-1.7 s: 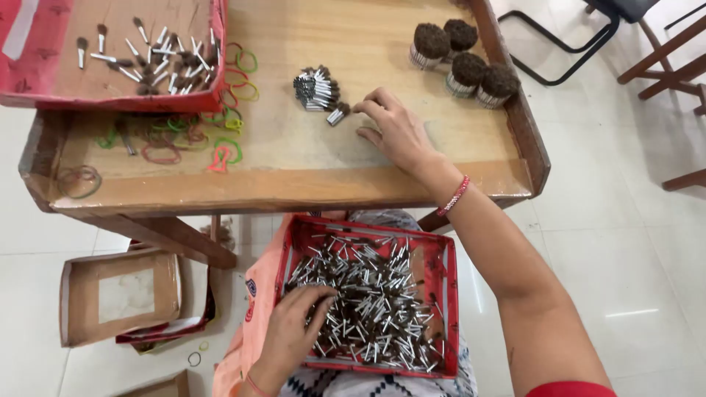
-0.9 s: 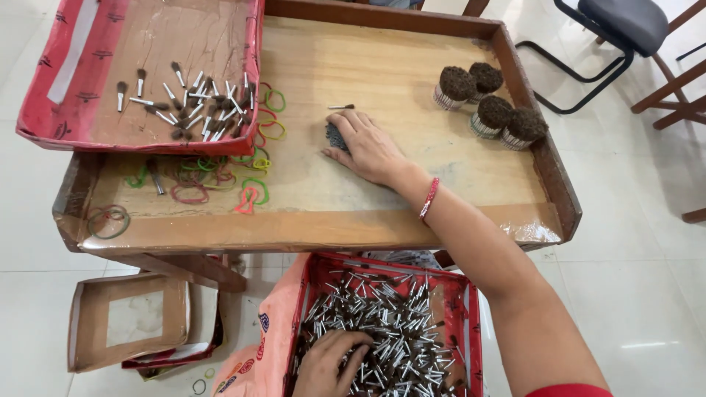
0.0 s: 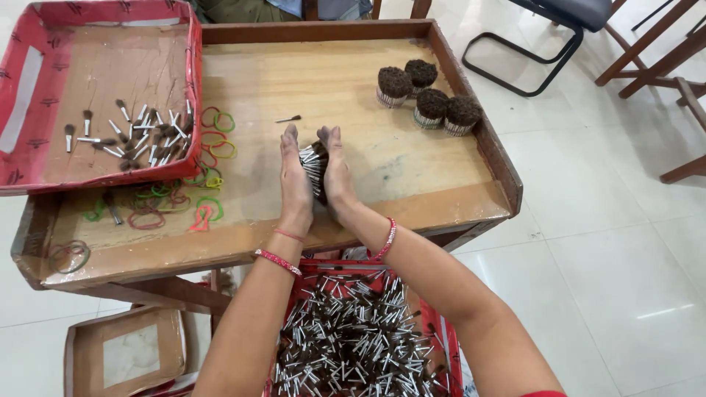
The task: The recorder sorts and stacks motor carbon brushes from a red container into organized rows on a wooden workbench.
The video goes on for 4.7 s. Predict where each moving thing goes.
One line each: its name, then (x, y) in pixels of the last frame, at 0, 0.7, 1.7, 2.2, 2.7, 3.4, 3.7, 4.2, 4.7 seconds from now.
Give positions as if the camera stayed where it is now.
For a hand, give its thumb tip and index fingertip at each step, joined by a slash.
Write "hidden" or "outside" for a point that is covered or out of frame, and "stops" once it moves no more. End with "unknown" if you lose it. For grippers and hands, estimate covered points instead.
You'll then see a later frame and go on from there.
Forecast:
bundle of small brushes with silver ferrules: (314, 169) (310, 168) (328, 145) (361, 180) (381, 183) (424, 227) (440, 280) (400, 304) (370, 336)
single small brush with silver ferrule: (289, 119) (287, 119) (278, 183) (336, 172) (321, 171) hidden hidden hidden hidden
left hand: (284, 138)/(292, 125) (264, 121)/(268, 114) (263, 187)/(265, 177) (339, 178)/(339, 161) (315, 180)/(321, 171) (385, 246)/(385, 239) (391, 282)/(397, 273) (390, 320)/(384, 291) (383, 360)/(395, 311)
right hand: (341, 132)/(324, 129) (316, 196)/(302, 142) (316, 163)/(320, 150) (350, 184)/(343, 174) (372, 175)/(367, 175) (417, 230)/(410, 220) (433, 279)/(428, 273) (389, 297)/(384, 288) (355, 328)/(351, 312)

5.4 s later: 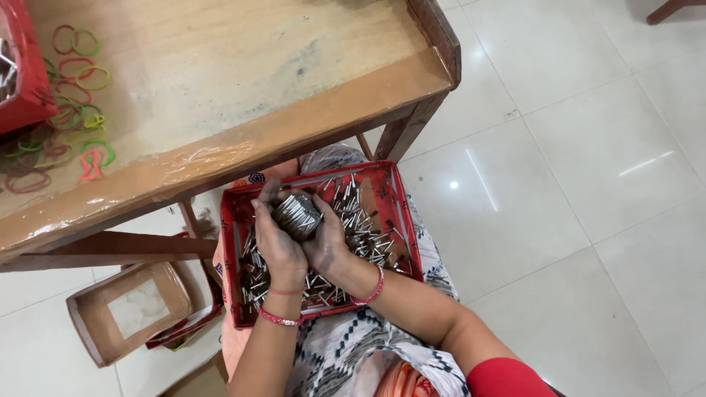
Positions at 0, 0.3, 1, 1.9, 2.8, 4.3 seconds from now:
bundle of small brushes with silver ferrules: (297, 215) (296, 215) (299, 211) (309, 226) (293, 226) (291, 218)
left hand: (252, 202)/(273, 181) (250, 198)/(273, 178) (314, 231)/(301, 233) (309, 206)/(307, 187) (296, 205)/(291, 185) (289, 197)/(277, 176)
right hand: (320, 193)/(297, 193) (315, 194)/(292, 194) (319, 190)/(285, 189) (313, 206)/(288, 195) (300, 209)/(281, 208) (300, 201)/(282, 197)

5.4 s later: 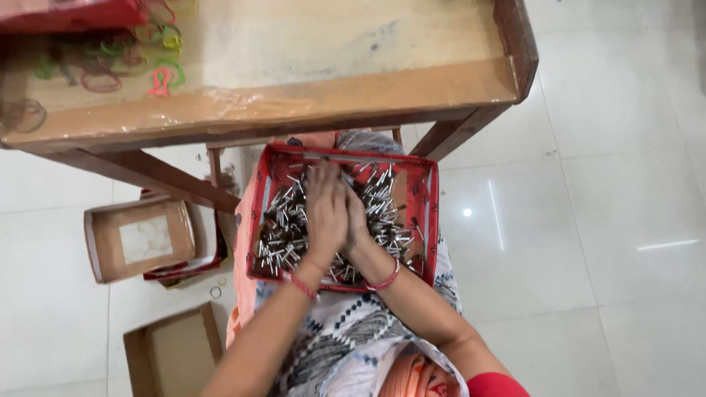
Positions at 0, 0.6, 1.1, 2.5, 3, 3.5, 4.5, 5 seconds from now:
left hand: (324, 164)/(317, 145) (346, 186)/(339, 164) (332, 168)/(334, 152) (332, 220)/(322, 218) (297, 192)/(295, 170) (291, 189)/(291, 165) (295, 190)/(301, 171) (331, 226)/(324, 223)
right hand: (341, 181)/(320, 179) (350, 184)/(328, 167) (346, 181)/(323, 174) (351, 175)/(331, 175) (338, 189)/(321, 186) (342, 185)/(323, 189) (345, 184)/(324, 182) (364, 180)/(330, 178)

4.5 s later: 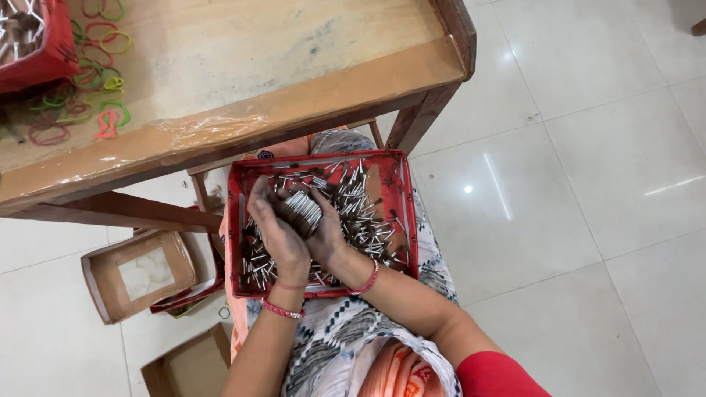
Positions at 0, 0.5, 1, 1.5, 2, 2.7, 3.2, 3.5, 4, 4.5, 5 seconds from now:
bundle of small brushes with silver ferrules: (299, 212) (305, 207) (302, 210) (299, 214) (305, 214) (313, 217) (316, 219) (301, 210) (309, 219) (315, 208) (329, 209)
left hand: (258, 203)/(263, 183) (303, 232)/(296, 230) (288, 226)/(278, 221) (257, 201)/(263, 184) (305, 192)/(295, 172) (297, 180)/(287, 160) (312, 188)/(299, 170) (292, 171)/(285, 151) (298, 177)/(290, 156) (300, 171)/(294, 151) (327, 183)/(319, 163)
right hand: (313, 188)/(292, 189) (330, 181)/(295, 185) (315, 189)/(296, 188) (321, 187)/(294, 191) (315, 197)/(291, 194) (321, 194)/(299, 182) (323, 198)/(304, 183) (317, 193)/(295, 192) (314, 199)/(294, 185) (320, 188)/(297, 177) (338, 189)/(314, 174)

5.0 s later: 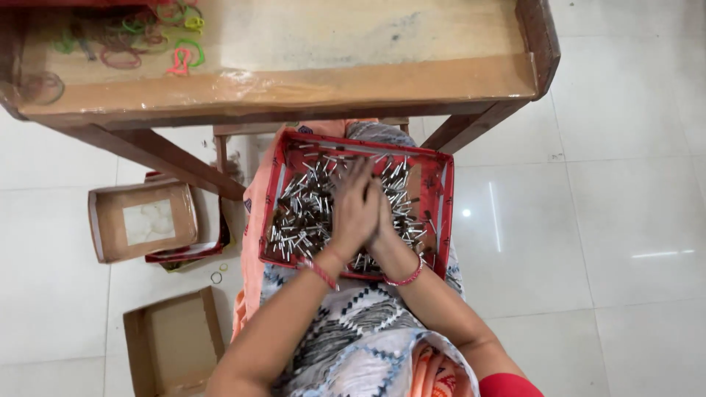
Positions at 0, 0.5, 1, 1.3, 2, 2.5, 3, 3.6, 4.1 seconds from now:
bundle of small brushes with silver ferrules: (364, 201) (376, 204) (377, 212) (369, 210) (366, 202) (365, 208) (368, 204) (364, 209) (369, 210)
left hand: (369, 174)/(364, 153) (385, 177)/(378, 152) (386, 184)/(378, 160) (374, 176)/(369, 155) (374, 173)/(373, 153) (372, 182)/(373, 162) (357, 159)/(357, 140) (367, 179)/(366, 157) (377, 186)/(378, 164)

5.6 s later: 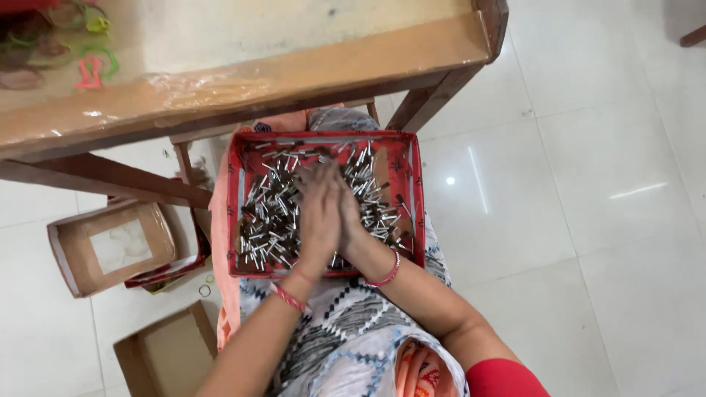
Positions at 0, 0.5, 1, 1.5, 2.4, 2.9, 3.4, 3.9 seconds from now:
bundle of small brushes with silver ferrules: (330, 207) (331, 198) (329, 202) (316, 199) (340, 203) (336, 202) (337, 200) (333, 196)
left hand: (316, 163)/(317, 140) (334, 174)/(331, 151) (332, 174)/(332, 153) (322, 172)/(322, 149) (337, 180)/(336, 155) (336, 179)/(334, 156) (338, 180)/(335, 155) (335, 175)/(337, 153)
right hand: (334, 174)/(308, 172) (336, 172)/(314, 169) (338, 180)/(319, 175) (328, 179)/(311, 175) (340, 171)/(313, 155) (332, 169)/(312, 157) (338, 164)/(311, 161) (348, 162)/(315, 168)

